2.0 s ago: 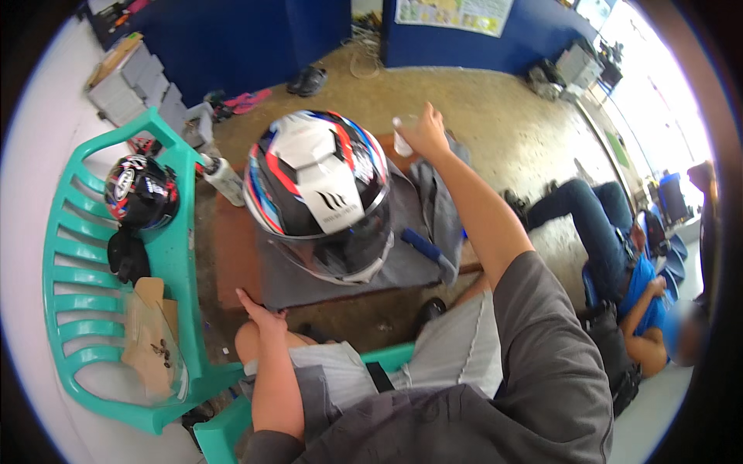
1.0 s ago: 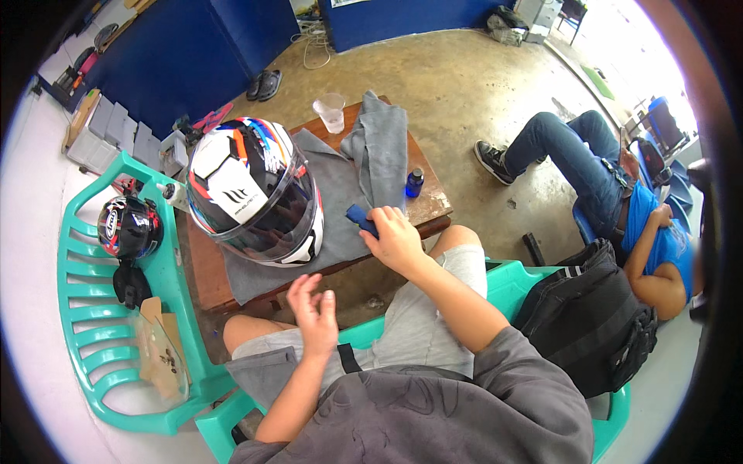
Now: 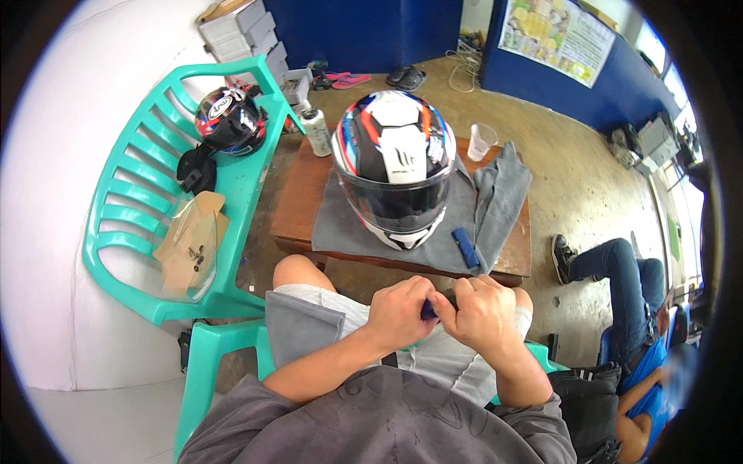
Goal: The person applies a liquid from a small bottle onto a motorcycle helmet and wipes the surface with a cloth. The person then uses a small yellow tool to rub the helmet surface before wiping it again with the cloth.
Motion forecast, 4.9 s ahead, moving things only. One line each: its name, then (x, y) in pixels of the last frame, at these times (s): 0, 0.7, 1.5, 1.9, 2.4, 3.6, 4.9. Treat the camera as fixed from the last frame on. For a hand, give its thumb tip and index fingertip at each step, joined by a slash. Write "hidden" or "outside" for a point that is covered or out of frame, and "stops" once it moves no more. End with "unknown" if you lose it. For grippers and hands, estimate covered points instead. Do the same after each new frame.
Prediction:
small blue bottle: (428, 310) (390, 311) (400, 294) (401, 297) (423, 287) (411, 311) (389, 264)
yellow applicator block wrapped in blue cloth: (466, 247) (466, 247) (466, 247) (466, 247) (466, 247) (487, 245) (431, 294)
left hand: (439, 311)/(432, 297) (416, 332)/(400, 295) (413, 322)/(419, 282) (412, 325)/(419, 283) (433, 313)/(438, 278) (419, 332)/(426, 299) (391, 282)/(406, 248)
right hand: (429, 296)/(461, 301) (413, 321)/(407, 275) (501, 233)/(507, 220) (512, 239)/(514, 229) (468, 270)/(469, 268) (478, 269)/(492, 243) (447, 287)/(438, 268)

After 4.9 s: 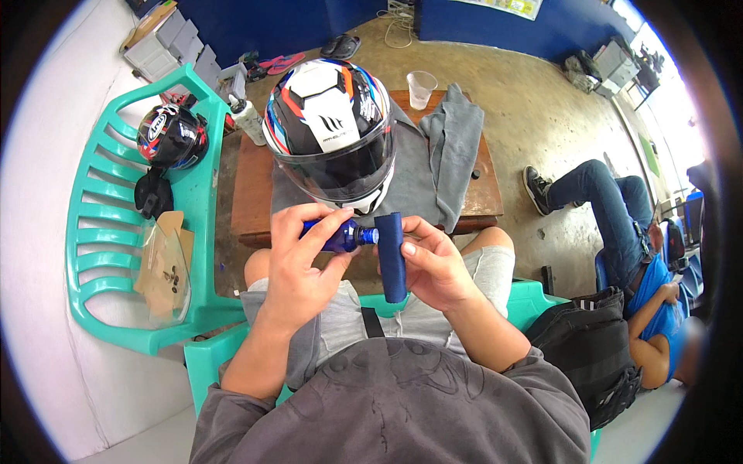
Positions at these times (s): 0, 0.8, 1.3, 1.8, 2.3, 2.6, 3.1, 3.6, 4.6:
small blue bottle: (339, 235) (342, 243) (319, 234) (311, 230) (317, 238) (311, 231) (310, 237) (301, 234) (249, 180)
yellow applicator block wrapped in blue cloth: (391, 256) (386, 252) (373, 265) (366, 264) (362, 258) (355, 261) (347, 259) (355, 263) (398, 232)
left hand: (347, 254)/(350, 215) (341, 254)/(363, 231) (315, 246)/(341, 222) (302, 238)/(328, 216) (310, 253)/(328, 224) (311, 244)/(321, 212) (303, 246)/(331, 231) (297, 243)/(314, 217) (250, 176)/(222, 177)
right hand: (405, 245)/(392, 228) (394, 235)/(375, 224) (383, 242)/(364, 234) (376, 242)/(358, 237) (375, 239)/(358, 234) (371, 243)/(354, 237) (361, 240)/(347, 234) (367, 244)/(347, 238) (431, 229)/(420, 219)

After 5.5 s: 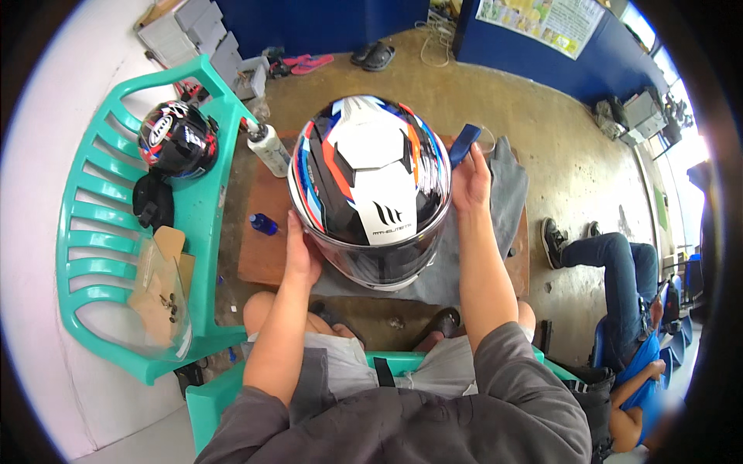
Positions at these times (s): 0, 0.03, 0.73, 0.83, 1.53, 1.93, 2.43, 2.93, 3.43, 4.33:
white, black, red and blue MT helmet: (370, 191) (370, 191) (377, 206) (373, 209) (373, 209) (373, 209) (373, 209) (373, 209) (373, 209) (372, 218)
yellow applicator block wrapped in blue cloth: (463, 144) (462, 145) (473, 172) (478, 176) (522, 258) (510, 257) (422, 268) (390, 255) (442, 225) (448, 172)
left hand: (287, 211)/(314, 199) (287, 210)/(314, 198) (291, 237)/(315, 227) (291, 256)/(313, 250) (332, 272)/(350, 261) (331, 282)/(350, 272) (361, 297)/(385, 306) (393, 307)/(399, 313) (403, 340)/(406, 342) (349, 286)/(328, 208)
right hand: (473, 145)/(463, 138) (474, 145)/(462, 138) (485, 174)/(474, 163) (493, 177)/(483, 165) (538, 260)/(530, 241) (525, 256)/(519, 236) (417, 273)/(437, 244) (384, 272)/(397, 262) (433, 244)/(444, 225) (446, 188)/(445, 173)

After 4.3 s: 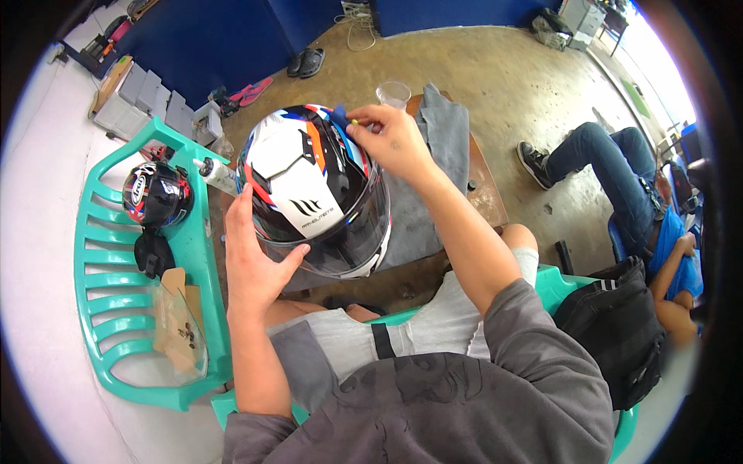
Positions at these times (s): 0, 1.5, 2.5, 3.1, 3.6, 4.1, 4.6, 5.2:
white, black, red and blue MT helmet: (313, 190) (292, 202) (298, 200) (296, 198) (298, 193) stops
yellow applicator block wrapped in blue cloth: (346, 121) (326, 218) (255, 199) (253, 198) (262, 214) (246, 161) (245, 181) (242, 192)
left hand: (301, 249)/(249, 184) (273, 262)/(224, 188) (329, 240)/(246, 233) (331, 242)/(247, 231) stops
right hand: (348, 133)/(347, 123) (364, 227)/(341, 223) (276, 213)/(262, 210) (259, 190)/(253, 192) (273, 210)/(262, 212) (250, 158)/(245, 159) (250, 178)/(246, 181) (252, 191)/(245, 189)

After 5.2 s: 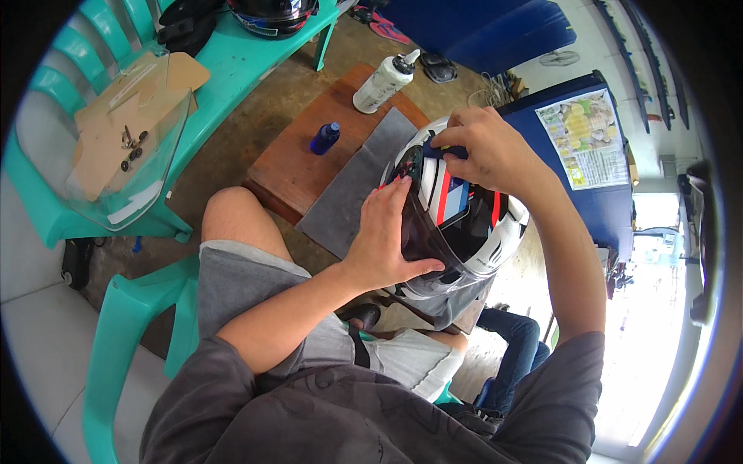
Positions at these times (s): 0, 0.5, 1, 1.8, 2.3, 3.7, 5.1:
yellow applicator block wrapped in blue cloth: (439, 148) (440, 196) (445, 205) (460, 243) (493, 151) (506, 256) (442, 207)
left hand: (439, 269)/(405, 179) (438, 268)/(404, 178) (436, 268)/(404, 178) (428, 265)/(396, 175) (424, 260)/(392, 172) (417, 254)/(379, 167) (413, 249)/(370, 162)
right hand: (452, 166)/(441, 149) (463, 210)/(450, 201) (468, 221)/(454, 209) (469, 265)/(460, 247) (498, 174)/(493, 156) (494, 266)/(509, 259) (426, 239)/(439, 226)

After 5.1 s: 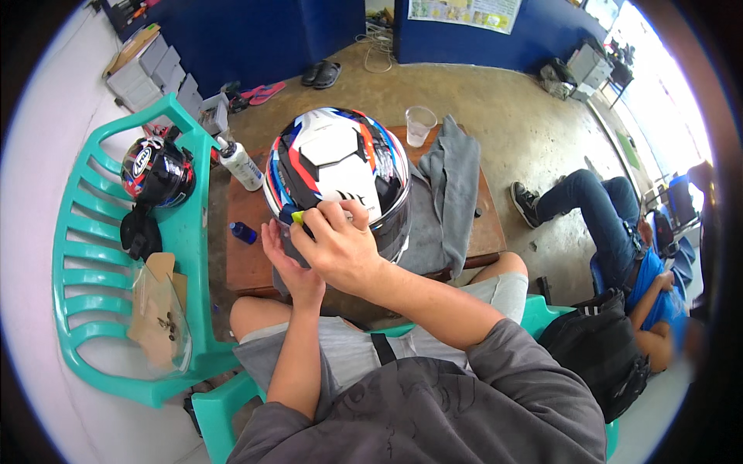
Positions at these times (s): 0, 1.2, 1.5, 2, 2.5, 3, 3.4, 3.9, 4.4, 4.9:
white, black, red and blue MT helmet: (338, 189) (340, 193) (333, 195) (324, 195) (333, 194) stops
yellow applicator block wrapped in blue cloth: (294, 216) (282, 200) (289, 144) (276, 159) (279, 159) (343, 126) (349, 124) (356, 145) (371, 173) (385, 161)
left hand: (332, 250)/(264, 225) (355, 241)/(280, 217) (356, 244)/(276, 220) (362, 244)/(277, 218) (355, 246)/(274, 221) (347, 249)/(276, 224) (336, 249)/(260, 225) (336, 238)/(251, 215) (326, 242)/(246, 217) (319, 245)/(244, 220)
right hand: (309, 244)/(305, 228) (295, 213)/(294, 207) (295, 165)/(299, 160) (286, 170)/(290, 164) (288, 186)/(290, 177) (341, 142)/(345, 131) (345, 139)/(345, 128) (372, 158)/(360, 142) (388, 187)/(378, 171) (388, 169)/(386, 150)

